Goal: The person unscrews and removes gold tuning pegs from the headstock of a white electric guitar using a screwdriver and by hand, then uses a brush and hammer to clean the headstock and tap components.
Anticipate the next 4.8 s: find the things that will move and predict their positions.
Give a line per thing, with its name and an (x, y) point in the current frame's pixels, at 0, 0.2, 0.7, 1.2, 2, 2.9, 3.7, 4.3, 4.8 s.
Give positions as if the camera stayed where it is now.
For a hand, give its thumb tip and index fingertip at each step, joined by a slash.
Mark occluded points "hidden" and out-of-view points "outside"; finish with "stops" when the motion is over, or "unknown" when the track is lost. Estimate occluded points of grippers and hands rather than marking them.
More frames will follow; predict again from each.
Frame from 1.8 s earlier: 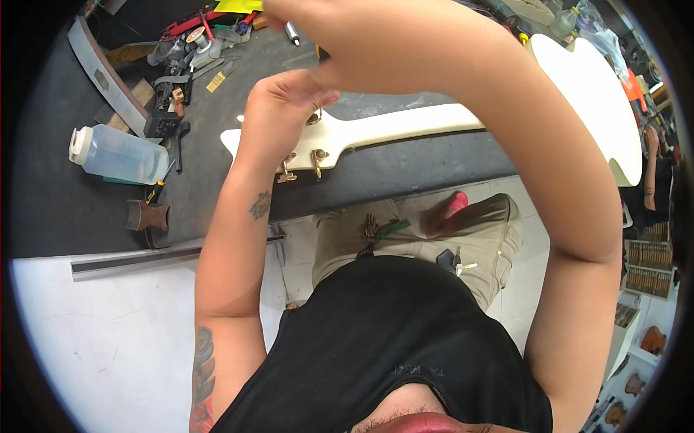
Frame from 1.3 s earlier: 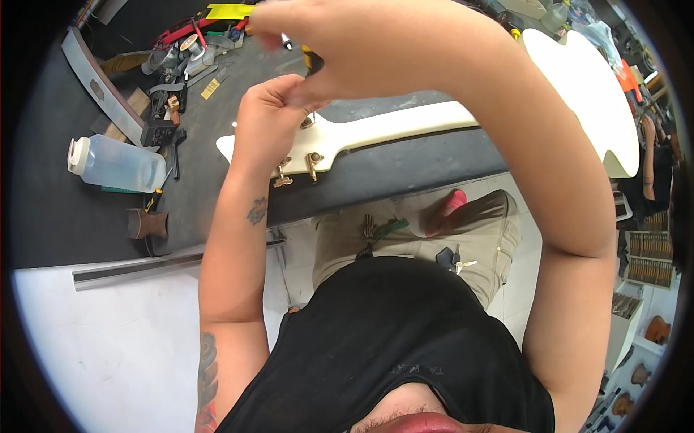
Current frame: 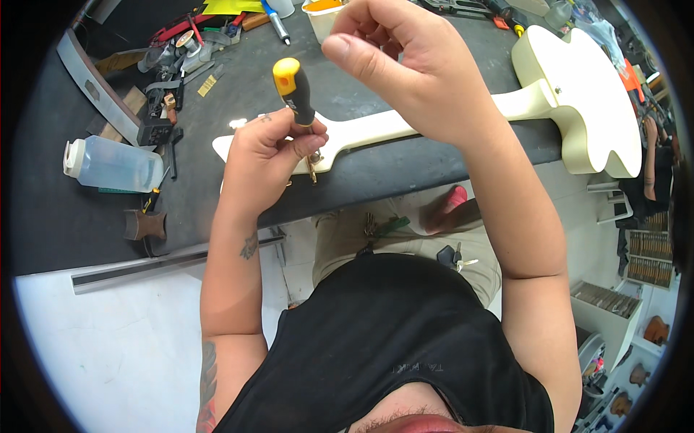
yellow and black screwdriver: (299, 104) (307, 104) (317, 114) (326, 118) hidden (327, 111) (327, 113) (328, 114) (320, 117)
left hand: (320, 142)/(319, 129) (324, 144)/(324, 134) (327, 141)/(327, 132) (333, 141)/(336, 130) (334, 143)/(329, 134) (342, 141)/(334, 136) (330, 136)/(332, 130) (337, 141)/(337, 138) (335, 140)/(337, 131)
right hand: (328, 53)/(347, 39) (288, 50)/(352, 63) (278, 79)/(362, 67) (283, 70)/(369, 72) (350, 121)/(364, 103) (340, 104)/(324, 92) (341, 125)/(320, 116) (323, 128)/(321, 96) (333, 132)/(313, 106)

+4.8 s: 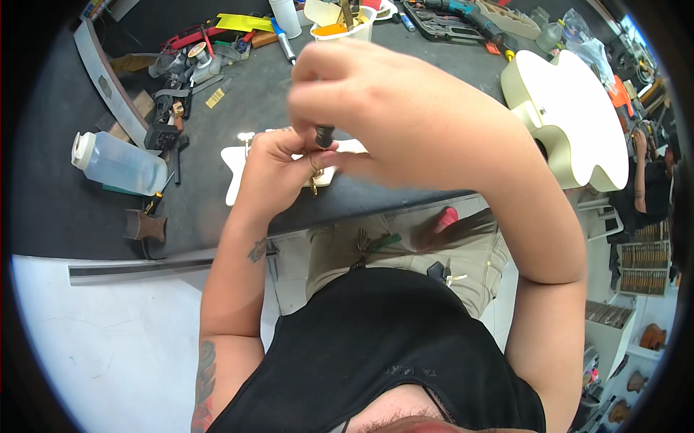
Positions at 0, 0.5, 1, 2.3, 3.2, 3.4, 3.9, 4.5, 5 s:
yellow and black screwdriver: (324, 134) (305, 119) (270, 119) hidden hidden (287, 134) (281, 131) (272, 122) (236, 107)
left hand: (335, 156)/(337, 148) (319, 155)/(320, 148) (289, 153)/(285, 151) (292, 146)/(289, 148) (298, 159)/(298, 149) (295, 157)/(296, 151) (297, 157)/(298, 146) (294, 153)/(290, 143) (280, 136)/(278, 127)
right hand: (337, 146)/(321, 123) (344, 118)/(313, 91) (296, 95)/(299, 80) (303, 162)/(289, 146) (304, 148)/(294, 131) (288, 140)/(276, 116) (278, 132)/(267, 113) (284, 131)/(264, 104) (285, 62)/(279, 40)

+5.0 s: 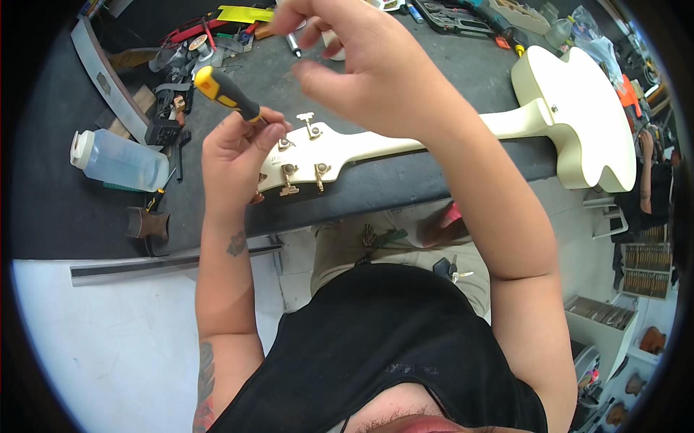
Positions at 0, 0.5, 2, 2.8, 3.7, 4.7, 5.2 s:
yellow and black screwdriver: (237, 101) (267, 89) (271, 95) (285, 106) (281, 102) stops
left hand: (284, 130)/(282, 121) (291, 119)/(287, 113) (300, 122)/(296, 115) (300, 123)/(295, 117) (300, 121)/(294, 117) (300, 118)/(295, 113) (290, 118)/(294, 109)
right hand: (289, 53)/(282, 28) (265, 46)/(280, 42) (320, 92)/(284, 80) (323, 75)/(298, 57) (300, 100)/(273, 89) (274, 114)/(267, 102) (296, 103)/(271, 92)

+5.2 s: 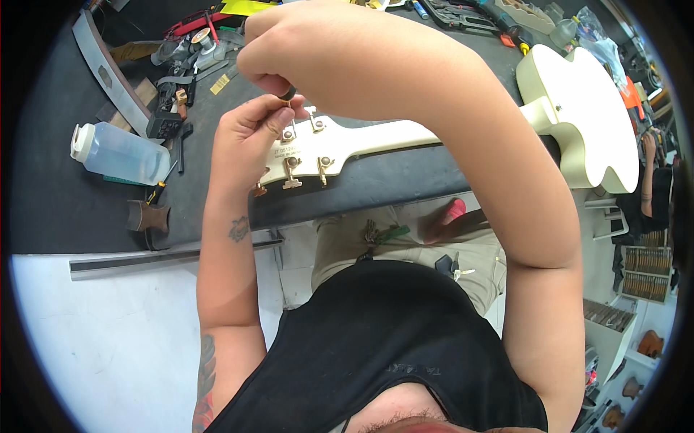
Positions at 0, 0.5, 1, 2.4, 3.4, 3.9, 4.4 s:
yellow and black screwdriver: (285, 93) (287, 101) (209, 82) (249, 93) (244, 91) (250, 95) (244, 98)
left hand: (294, 111)/(297, 102) (300, 116)/(295, 111) (255, 106)/(253, 104) (266, 114)/(257, 119) (266, 110)/(260, 114) (267, 109)/(265, 115) (268, 115)/(266, 106)
right hand: (301, 95)/(276, 83) (298, 99)/(272, 77) (278, 71)/(275, 46) (278, 86)/(264, 73) (258, 96)/(231, 82) (269, 90)/(267, 80) (263, 97)/(250, 82)

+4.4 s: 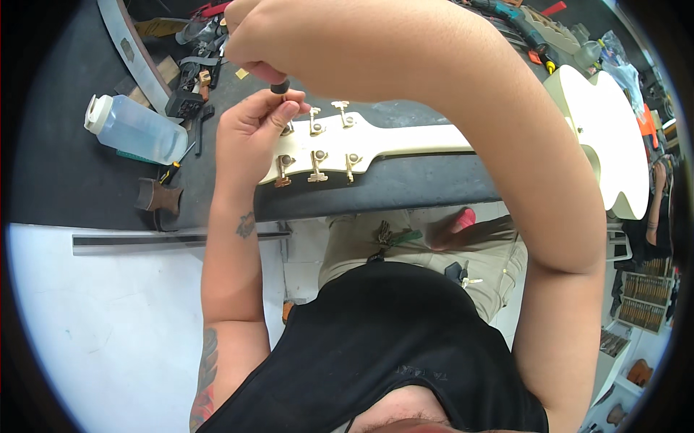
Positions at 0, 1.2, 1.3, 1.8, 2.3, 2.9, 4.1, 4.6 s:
yellow and black screwdriver: (279, 84) (279, 113) (281, 118) (278, 124) (275, 122) hidden hidden hidden
left hand: (298, 104)/(297, 95) (299, 143)/(288, 140) (300, 145)/(288, 143) (296, 147)/(293, 145) (283, 141)/(284, 145) (290, 137)/(291, 135) (289, 148)/(295, 141) (296, 144)/(294, 135)
right hand: (304, 84)/(291, 67) (238, 72)/(285, 58) (242, 79)/(291, 59) (283, 128)/(287, 110) (221, 125)/(245, 99) (197, 136)/(241, 150) (312, 123)/(299, 82) (301, 131)/(274, 114)

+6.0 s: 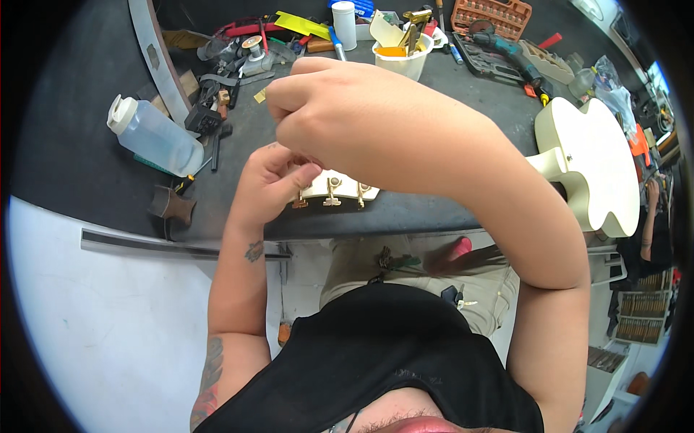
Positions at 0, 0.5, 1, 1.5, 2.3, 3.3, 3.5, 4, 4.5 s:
yellow and black screwdriver: hidden hidden (302, 150) (306, 145) (301, 147) (281, 118) stops
left hand: (316, 172)/(317, 164) (313, 170)/(317, 153) (319, 171)/(317, 161) (320, 164)/(312, 164) (320, 175)/(310, 168) (303, 154)/(304, 141) (307, 159)/(308, 148) (311, 152)/(308, 148) (317, 147)/(315, 142)
right hand: (332, 155)/(315, 144) (324, 161)/(303, 136) (328, 143)/(312, 118) (343, 139)/(322, 117) (335, 143)/(308, 118) (408, 130)/(405, 123) (376, 157)/(381, 146) (386, 137)/(387, 134) (402, 159)/(404, 166)

